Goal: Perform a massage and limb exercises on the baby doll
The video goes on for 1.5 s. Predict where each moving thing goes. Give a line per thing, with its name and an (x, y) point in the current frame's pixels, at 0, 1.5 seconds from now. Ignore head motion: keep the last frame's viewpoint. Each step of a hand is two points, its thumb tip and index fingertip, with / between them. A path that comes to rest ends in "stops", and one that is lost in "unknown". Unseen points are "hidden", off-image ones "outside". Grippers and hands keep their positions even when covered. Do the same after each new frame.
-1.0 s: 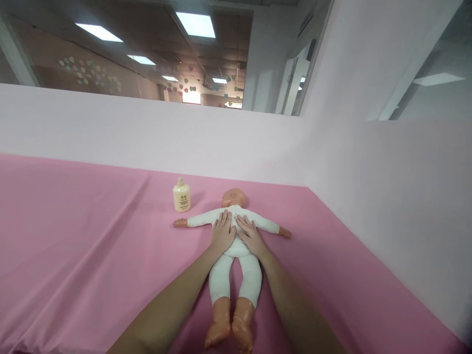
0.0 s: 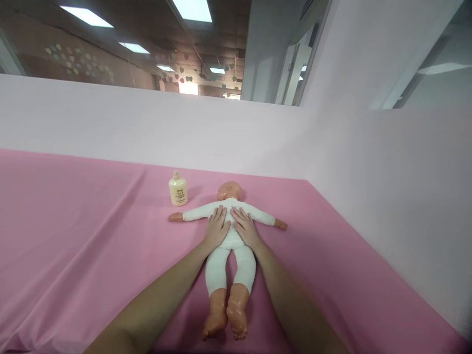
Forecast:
right hand: (233, 221)/(229, 209) (222, 224)/(225, 210)

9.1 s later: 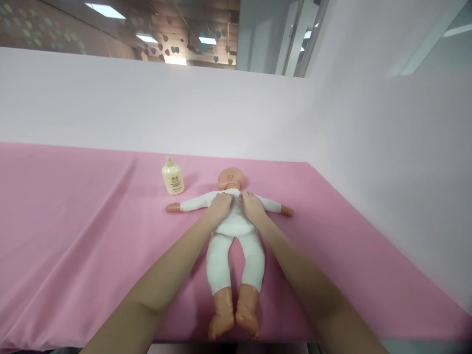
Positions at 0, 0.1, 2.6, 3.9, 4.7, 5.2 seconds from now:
left hand: (228, 201)/(230, 203) (228, 200)/(230, 198) (216, 204)/(221, 203) (234, 226)/(230, 223) unknown

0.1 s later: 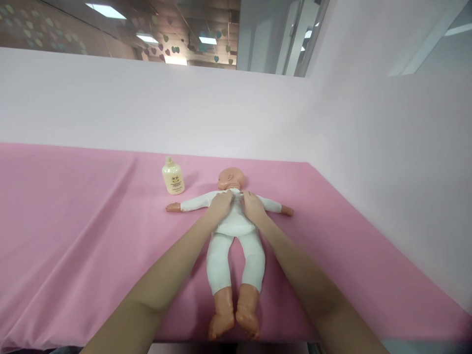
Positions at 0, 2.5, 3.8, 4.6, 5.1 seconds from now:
left hand: (228, 200)/(230, 198) (216, 204)/(221, 203) (234, 226)/(230, 223) unknown

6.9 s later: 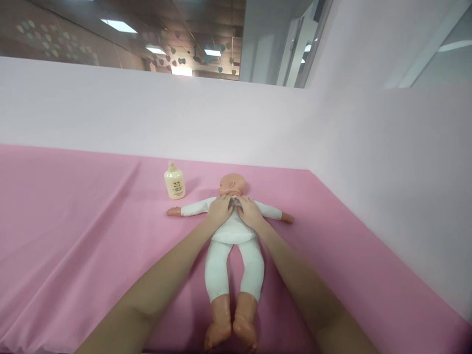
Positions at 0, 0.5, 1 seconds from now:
left hand: (232, 205)/(233, 198) (230, 202)/(232, 204) (224, 199)/(224, 202)

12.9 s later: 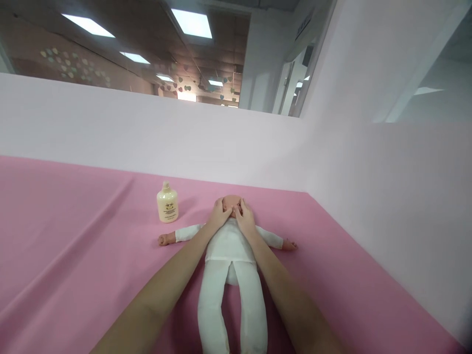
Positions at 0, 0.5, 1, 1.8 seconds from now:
left hand: (233, 206)/(228, 198) (230, 205)/(230, 194) (224, 203)/(225, 194) (223, 202)/(226, 194)
right hand: (236, 206)/(238, 198) (231, 207)/(229, 195) unknown

